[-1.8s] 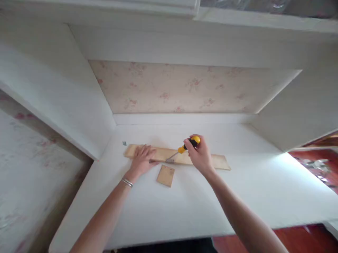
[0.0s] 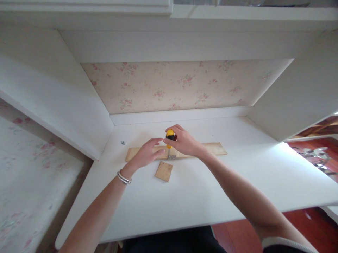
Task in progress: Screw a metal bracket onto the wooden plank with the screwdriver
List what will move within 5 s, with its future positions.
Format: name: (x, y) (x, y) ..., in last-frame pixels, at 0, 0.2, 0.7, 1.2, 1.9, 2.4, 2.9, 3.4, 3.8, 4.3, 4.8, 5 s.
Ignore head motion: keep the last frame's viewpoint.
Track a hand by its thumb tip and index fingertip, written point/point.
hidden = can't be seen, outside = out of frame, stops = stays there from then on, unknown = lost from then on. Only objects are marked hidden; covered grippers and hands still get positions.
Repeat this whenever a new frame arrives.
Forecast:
left hand: (164, 150)/(164, 140) (167, 141)/(171, 124) (173, 135)/(169, 132) (174, 139)/(177, 138) (175, 137)/(174, 134) (176, 137)/(179, 133) (174, 136)/(178, 133) (180, 132)/(176, 129) (178, 134)/(178, 129) (179, 137)/(178, 134) (177, 139)/(180, 135) (177, 133)/(175, 131)
right hand: (166, 140)/(166, 134) (166, 139)/(166, 126) (181, 149)/(180, 140) (190, 154)/(188, 149) (176, 158)/(172, 153) (175, 159)/(172, 153) unknown

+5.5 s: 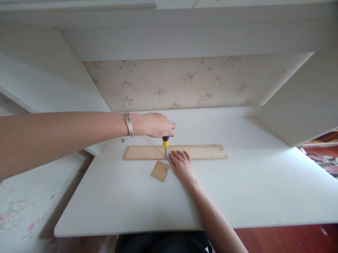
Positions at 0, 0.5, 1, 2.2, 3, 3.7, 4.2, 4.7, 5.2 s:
left hand: (173, 136)/(171, 131) (171, 144)/(174, 132) (175, 140)/(170, 133) (169, 139)/(173, 135) (169, 143)/(172, 139) (170, 143)/(175, 136) (171, 141)/(172, 136) (174, 142)/(176, 133) (171, 140)/(174, 134)

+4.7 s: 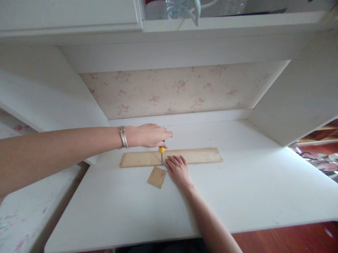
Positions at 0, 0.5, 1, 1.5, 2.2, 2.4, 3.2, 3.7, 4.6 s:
yellow and black screwdriver: (162, 150) (163, 149) (161, 150) (161, 148) (161, 151) (162, 151) (161, 148) (161, 152) (106, 157)
left hand: (167, 148)/(169, 138) (164, 145)/(167, 140) (167, 144)/(166, 137) (162, 149)/(167, 142) (168, 146)/(163, 139) (168, 150)/(165, 139) (164, 151)/(167, 138) (168, 146)/(164, 140) (95, 153)/(94, 162)
right hand: (168, 165)/(165, 160) (168, 165)/(165, 160) (168, 165)/(165, 160) (168, 165)/(165, 160) (168, 166)/(165, 160) (169, 166)/(165, 160) (169, 165)/(165, 160) (169, 165)/(165, 160) (162, 162)/(162, 163)

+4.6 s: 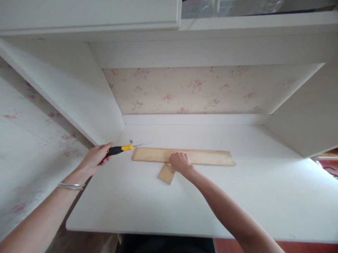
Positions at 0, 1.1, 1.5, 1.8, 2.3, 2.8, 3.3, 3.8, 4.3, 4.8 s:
yellow and black screwdriver: (124, 148) (116, 165) stops
small metal hinge bracket: hidden (169, 160) (168, 163) (167, 163) (162, 163) (155, 162) (155, 159) (156, 164) (158, 159) (158, 163)
left hand: (114, 144)/(112, 151) (111, 173)/(107, 173) (115, 172)/(108, 169) (126, 172)/(122, 168) (161, 162)/(163, 165) (155, 162)/(157, 165) (153, 162)/(155, 161) (155, 165)/(157, 163) stops
right hand: (173, 160)/(173, 160) (171, 156)/(170, 157) (172, 159)/(170, 160) (170, 157)/(169, 160) (165, 162)/(164, 163) (160, 164)/(158, 164) (157, 162)/(155, 165) (160, 166)/(155, 167) stops

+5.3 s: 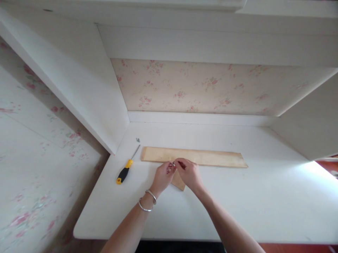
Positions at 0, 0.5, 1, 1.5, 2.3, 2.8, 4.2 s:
yellow and black screwdriver: (128, 166) (128, 166) (128, 166) (128, 166) (128, 166) (128, 166) (121, 162)
long wooden plank: (194, 157) (194, 157) (194, 157) (194, 157) (194, 157) (196, 157) (167, 127)
small metal hinge bracket: (172, 165) (169, 163) (170, 164) (164, 161) (126, 156) (130, 139) (134, 137)
left hand: (176, 166)/(177, 165) (171, 163)/(174, 164) (171, 164)/(173, 167) (163, 159)/(167, 163) (127, 154)/(128, 155) (130, 139)/(129, 140) (120, 167)/(119, 162)
right hand: (178, 163)/(174, 164) (175, 163)/(171, 164) (175, 166)/(174, 170) (171, 149)/(168, 150) (142, 139)/(143, 141) (188, 165)/(185, 151) (162, 131)/(162, 128)

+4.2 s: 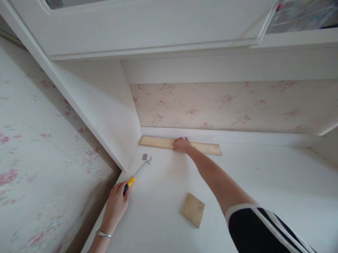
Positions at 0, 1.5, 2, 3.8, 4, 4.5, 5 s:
yellow and black screwdriver: (131, 182) (147, 179) (143, 179) (144, 182) (160, 180) (172, 163) (169, 161)
small square wood piece: (193, 209) (193, 209) (193, 209) (161, 169) (176, 162) (178, 155) (177, 155)
left hand: (130, 188)/(129, 182) (145, 183)/(147, 180) (143, 182)/(141, 178) (146, 185)/(143, 180) (158, 183)/(156, 176) (167, 169)/(167, 163) (166, 165)/(165, 160)
right hand: (174, 149)/(173, 146) (155, 166)/(155, 161) (164, 162)/(163, 159) (161, 179)/(155, 177) (176, 170)/(171, 169) (179, 163)/(173, 162) (178, 164)/(172, 161)

